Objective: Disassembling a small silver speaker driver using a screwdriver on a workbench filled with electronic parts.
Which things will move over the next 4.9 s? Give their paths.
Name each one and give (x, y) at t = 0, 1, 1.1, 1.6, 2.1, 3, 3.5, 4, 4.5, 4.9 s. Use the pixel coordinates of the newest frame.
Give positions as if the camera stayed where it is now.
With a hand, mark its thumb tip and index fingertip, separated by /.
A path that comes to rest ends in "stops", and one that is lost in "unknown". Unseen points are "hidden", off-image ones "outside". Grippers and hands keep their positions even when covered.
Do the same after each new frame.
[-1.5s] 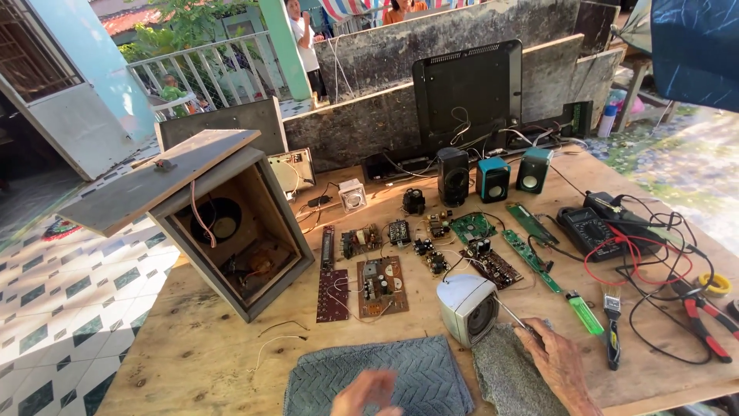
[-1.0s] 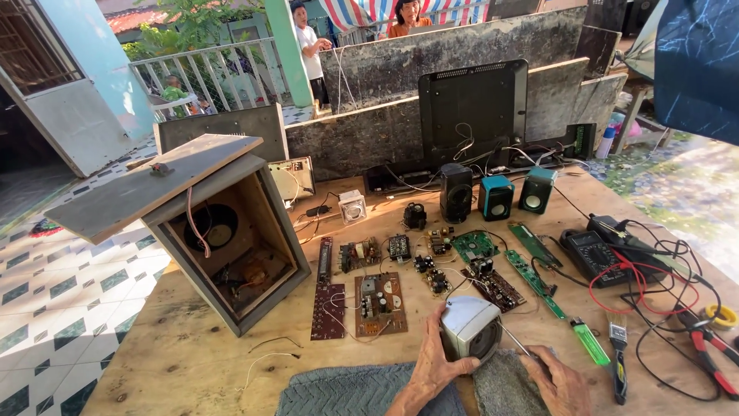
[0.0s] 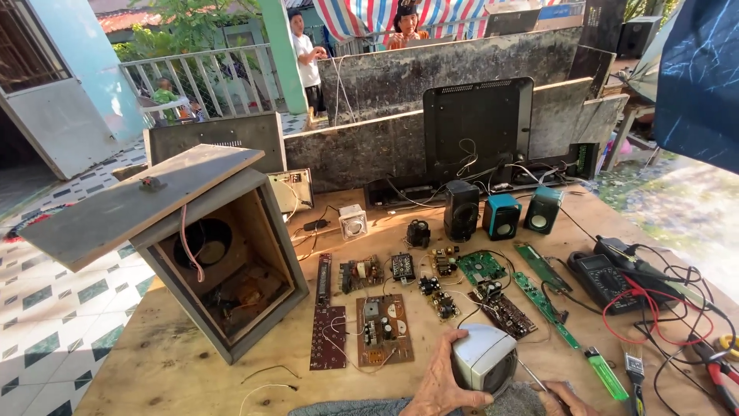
left hand: (489, 394)/(465, 334) (475, 371)/(459, 328) (474, 369)/(457, 328) (472, 367)/(456, 326) (472, 366)/(454, 326) (474, 371)/(455, 327) (479, 377)/(462, 332) (480, 389)/(462, 337) stops
right hand: (541, 388)/(534, 383) (538, 395)/(532, 375) (537, 393)/(530, 375) (535, 387)/(530, 369) (536, 387)/(531, 369) (543, 386)/(536, 364) (542, 392)/(530, 377) (546, 391)/(529, 378) (548, 393)/(538, 361) unknown

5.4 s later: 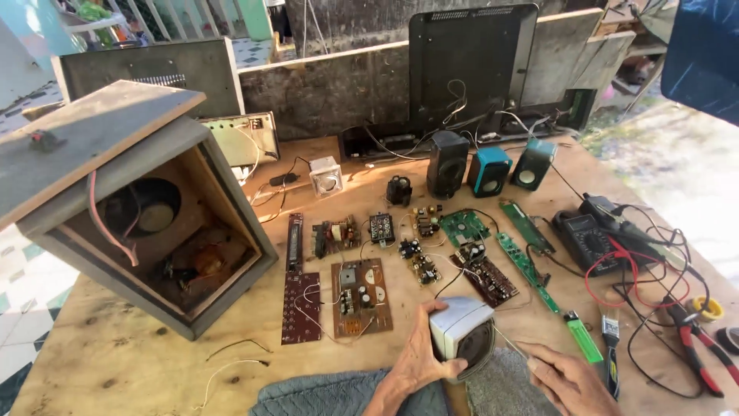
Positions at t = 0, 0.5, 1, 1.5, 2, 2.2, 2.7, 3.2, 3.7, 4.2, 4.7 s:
screwdriver: (525, 356) (521, 348) (521, 341) (525, 347) (524, 346) (518, 340) (522, 328) (510, 314) stops
right hand: (532, 363)/(519, 340) (527, 364)/(519, 335) (527, 350)/(525, 334) (531, 360)/(516, 337) (528, 356)/(519, 340) (537, 355)/(521, 333) (504, 329)/(510, 332) (492, 318)/(495, 324) (491, 320)/(503, 321) (491, 317)/(499, 326) (491, 325)/(499, 324)

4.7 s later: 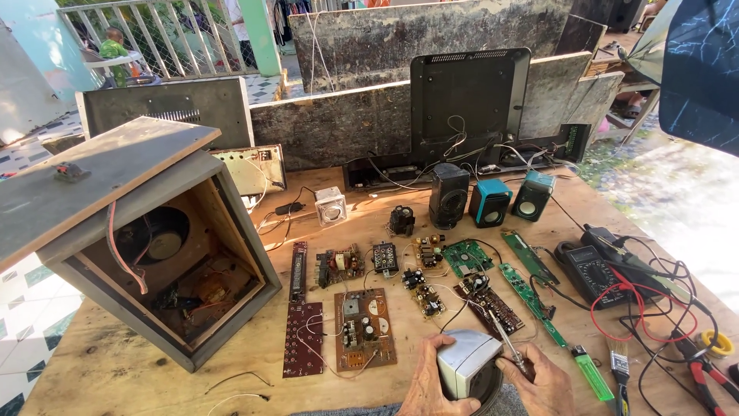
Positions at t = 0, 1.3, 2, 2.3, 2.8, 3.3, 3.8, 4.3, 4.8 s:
small silver speaker: (470, 369) (464, 363) (462, 364) (461, 361) (454, 354) (453, 352) (452, 355) (453, 354) (464, 365)
screwdriver: (513, 350) (505, 348) (544, 358) (555, 363) (546, 360) (534, 397) (534, 395) (534, 399) (540, 413)
left hand: (475, 399)/(452, 340) (469, 392)/(447, 335) (468, 385)/(443, 336) (461, 375)/(436, 332) (447, 366)/(426, 329) (441, 361)/(426, 327) (441, 362)/(426, 328) (443, 363)/(426, 329) (465, 378)/(444, 336)
right hand: (499, 362)/(507, 361) (495, 357)/(503, 359) (529, 365)/(535, 359) (548, 373)/(553, 364) (542, 364)/(540, 355) (533, 405)/(527, 388) (531, 404)/(525, 388) (531, 407)/(525, 390) (535, 410)/(527, 405)

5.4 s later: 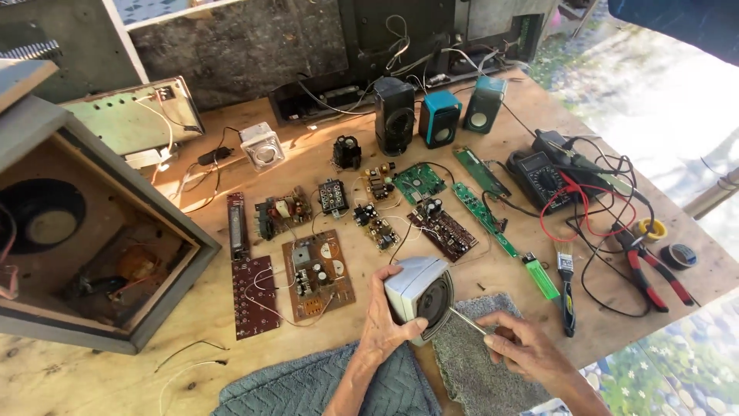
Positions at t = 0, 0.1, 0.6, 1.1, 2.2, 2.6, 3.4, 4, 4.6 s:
screwdriver: (485, 332) (483, 332) (484, 332) (473, 324) (470, 325) (484, 339) stops
right hand: (486, 337)/(474, 329) (487, 340)/(473, 333) (486, 338)/(473, 330) (494, 345)/(476, 319) (491, 346)/(466, 317) (482, 343)/(463, 317) unknown

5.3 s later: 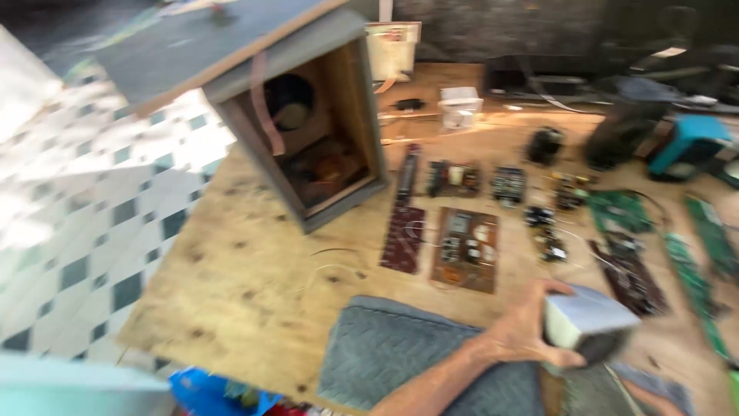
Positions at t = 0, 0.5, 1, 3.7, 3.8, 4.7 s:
screwdriver: (637, 412) (637, 412) (629, 404) (622, 385) (631, 392) (638, 403)
left hand: (576, 364)/(569, 292) (574, 353)/(566, 286) (584, 355)/(570, 292) (584, 345)/(564, 285) stops
right hand: outside/(620, 387) outside/(628, 382) outside/(622, 381) (648, 415)/(618, 379) outside/(634, 382) outside/(631, 380)

